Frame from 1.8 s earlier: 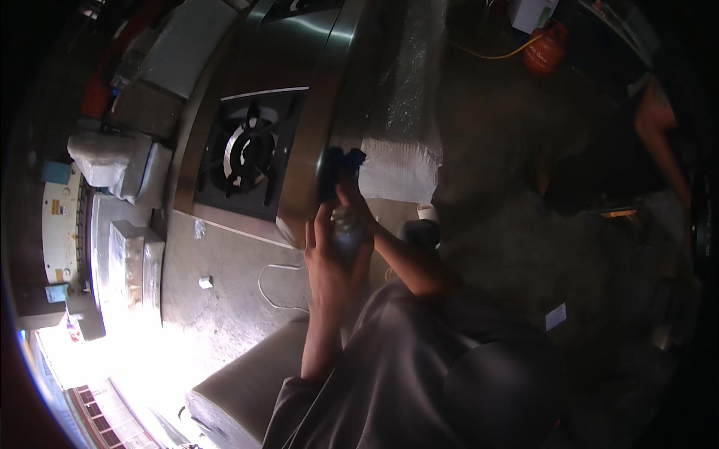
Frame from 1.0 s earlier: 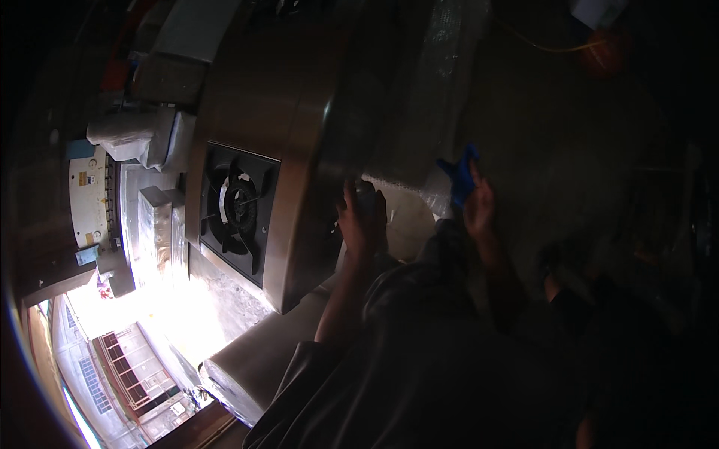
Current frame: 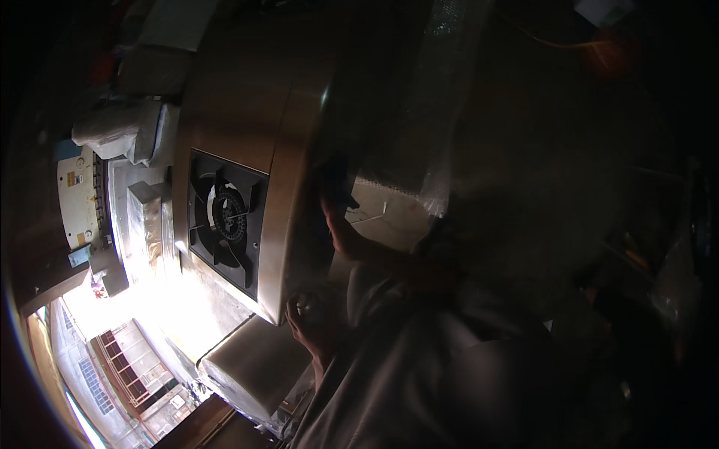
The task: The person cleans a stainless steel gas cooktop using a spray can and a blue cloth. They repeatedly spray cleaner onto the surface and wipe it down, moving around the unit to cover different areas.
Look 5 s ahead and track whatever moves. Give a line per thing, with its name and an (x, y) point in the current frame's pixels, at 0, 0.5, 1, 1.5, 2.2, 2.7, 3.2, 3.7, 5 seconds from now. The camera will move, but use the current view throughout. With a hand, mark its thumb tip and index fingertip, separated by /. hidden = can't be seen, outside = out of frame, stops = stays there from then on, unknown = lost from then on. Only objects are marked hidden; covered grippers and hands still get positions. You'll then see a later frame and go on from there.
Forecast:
light blue spray can: (315, 311) (304, 324) (301, 332) (313, 322) (319, 314) (329, 300) (336, 278) (374, 177) outside
blue cloth: (337, 183) (316, 211) (354, 202) (340, 179) (363, 144) (335, 136) (375, 55) (382, 71) (384, 21)
left hand: (325, 301)/(293, 294) (318, 313)/(282, 308) (317, 326)/(285, 307) (329, 327)/(302, 300) (333, 312)/(305, 288) (350, 304)/(320, 275) (365, 287)/(318, 253) (398, 181)/(357, 136) outside
right hand: (323, 201)/(315, 182) (292, 265)/(296, 215) (379, 190)/(359, 178) (326, 184)/(330, 167) (339, 143)/(347, 128) (322, 139)/(345, 117) (357, 36)/(369, 35) (367, 61)/(375, 55) (374, 2)/outside

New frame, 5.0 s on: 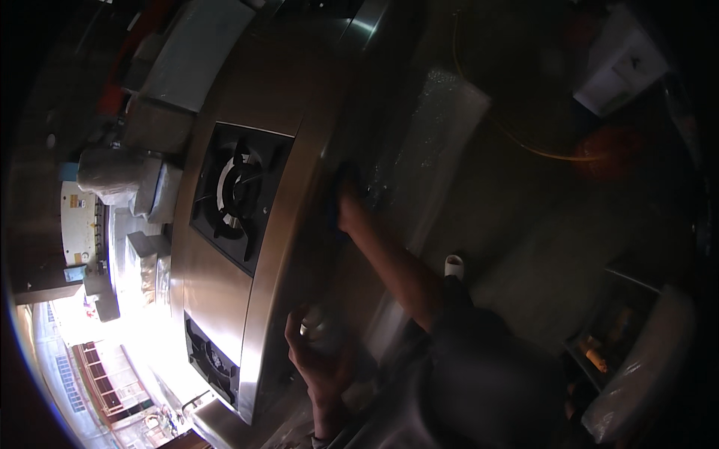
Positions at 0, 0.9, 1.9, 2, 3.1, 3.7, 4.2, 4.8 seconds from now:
light blue spray can: (324, 335) (401, 80) (432, 31) (431, 32) (437, 39) (464, 16) (484, 51) (542, 258)
blue cloth: (342, 191) (384, 115) (458, 42) (452, 41) (418, 14) outside (381, 20) (363, 105)
left hand: (345, 328)/(299, 304) (421, 91)/(384, 61) (439, 29)/(411, 16) (439, 31)/(410, 18) (444, 43)/(412, 25) (476, 21)/(444, 3) (490, 49)/(457, 36) (523, 249)/(504, 283)
right hand: (333, 167)/(340, 155) (379, 104)/(389, 98) (471, 39)/(462, 52) (463, 37)/(454, 49) outside/(409, 3) outside (397, 56)/(369, 43) (332, 91)/(356, 84)

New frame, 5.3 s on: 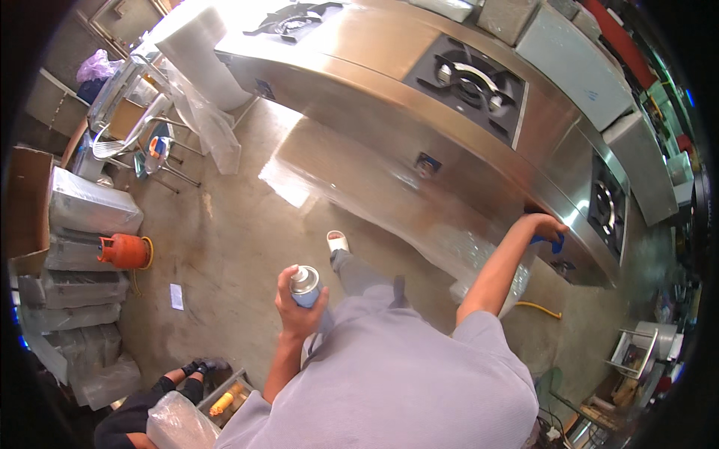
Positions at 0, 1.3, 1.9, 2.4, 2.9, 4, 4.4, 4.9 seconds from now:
light blue spray can: (308, 297) (165, 149) (187, 139) (263, 149) (395, 185) (595, 278) (620, 258) (634, 260)
blue cloth: (548, 237) (340, 113) (348, 119) (472, 206) (530, 234) (562, 288) (614, 259) (575, 254)
left hand: (324, 291)/(294, 266) (175, 145)/(172, 121) (195, 134)/(193, 110) (272, 144)/(276, 114) (397, 196)/(423, 161) (587, 294)/(606, 265) (612, 273)/(626, 240) (630, 259)/(637, 234)
right hand: (566, 225)/(557, 240) (357, 106)/(375, 117) (382, 123)/(386, 121) (507, 222)/(499, 198) (560, 253)/(549, 240) (582, 316)/(579, 296) (622, 277)/(612, 258) (579, 253)/(573, 244)

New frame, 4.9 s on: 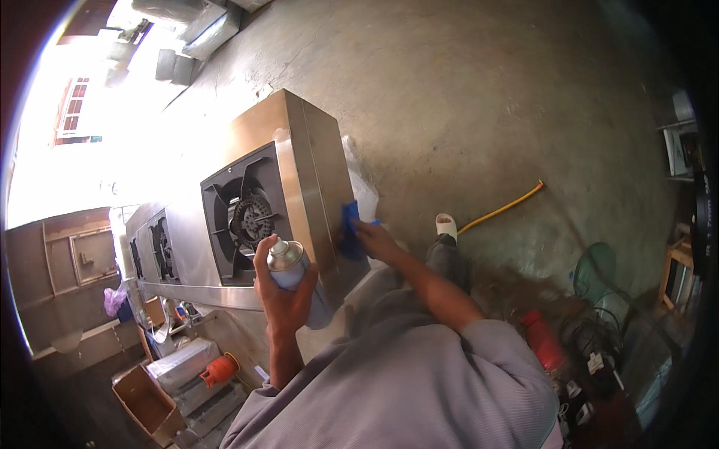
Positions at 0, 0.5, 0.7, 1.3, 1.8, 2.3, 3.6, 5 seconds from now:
light blue spray can: (299, 281) (334, 239) (346, 196) (360, 162) (382, 191) (377, 165) (419, 329) (385, 290)
blue cloth: (354, 230) (427, 185) (454, 162) (483, 69) (450, 106) (448, 102) (326, 190) (341, 173)
left hand: (311, 269)/(271, 237) (340, 219)/(296, 207) (343, 172)/(302, 171) (345, 152)/(316, 169) (368, 179)/(343, 199) (373, 154)/(346, 169) (413, 318)/(382, 332) (388, 275)/(358, 291)
right hand: (355, 229)/(350, 217) (441, 163)/(426, 160) (466, 141)/(452, 141) (484, 47)/(476, 55) (443, 73)/(438, 85) (442, 77)/(437, 91) (320, 192)/(311, 160) (346, 160)/(331, 153)

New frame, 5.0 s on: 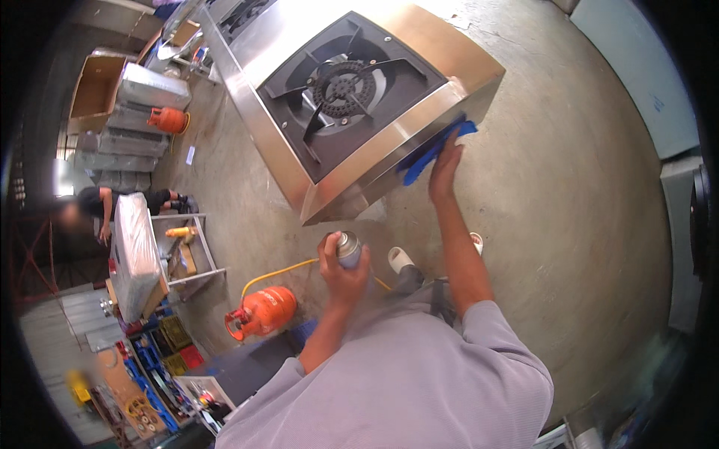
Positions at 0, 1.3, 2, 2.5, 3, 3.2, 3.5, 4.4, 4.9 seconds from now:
light blue spray can: (351, 256) (325, 299) (321, 301) (314, 300) (315, 296) (317, 294) (316, 289) (358, 267) (535, 159)
blue cloth: (436, 150) (355, 218) (364, 212) (350, 223) (349, 214) (372, 205) (387, 191) (475, 131) (488, 122)
left hand: (364, 249)/(336, 233) (339, 295)/(309, 284) (333, 296)/(301, 285) (325, 294)/(290, 283) (327, 289)/(293, 278) (329, 290)/(295, 275) (328, 284)/(294, 270) (379, 267)/(348, 247) (540, 172)/(533, 131)
right hand: (453, 154)/(449, 130) (394, 199)/(356, 190) (388, 205)/(372, 199) (384, 223)/(351, 213) (390, 209)/(352, 195) (409, 186)/(385, 175) (409, 188)/(385, 167) (481, 115)/(467, 104) (520, 122)/(506, 114)

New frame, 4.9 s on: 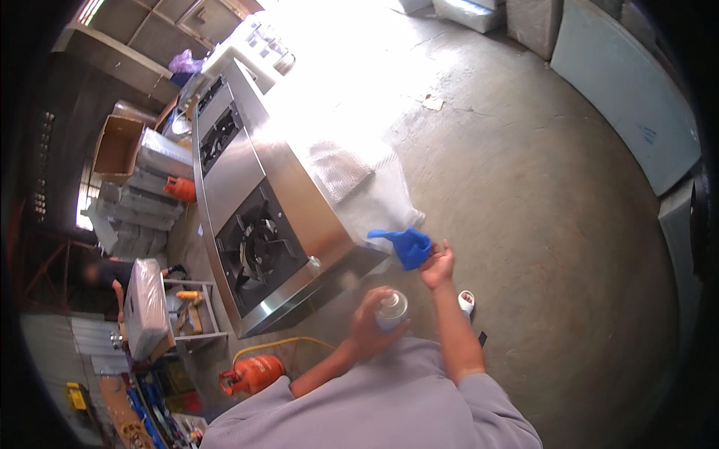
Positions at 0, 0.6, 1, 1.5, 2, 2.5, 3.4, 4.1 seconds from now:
light blue spray can: (390, 314) (427, 186) (402, 81) (332, 49) (246, 56) (236, 73) (256, 71) (256, 65)
blue cloth: (407, 247) (468, 156) (499, 112) (408, 34) (335, 28) (306, 39) (280, 98) (255, 76)
left hand: (402, 321)/(386, 292) (441, 185)/(414, 161) (412, 77)/(389, 65) (330, 46)/(312, 52) (241, 52)/(228, 54) (234, 67)/(224, 70) (252, 71)/(236, 86) (272, 61)/(248, 75)
right hand: (444, 240)/(426, 235) (482, 152)/(477, 139) (503, 112)/(495, 112) (410, 24)/(402, 34) (335, 19)/(329, 28) (304, 34)/(301, 41) (283, 99)/(279, 103) (243, 56)/(239, 69)

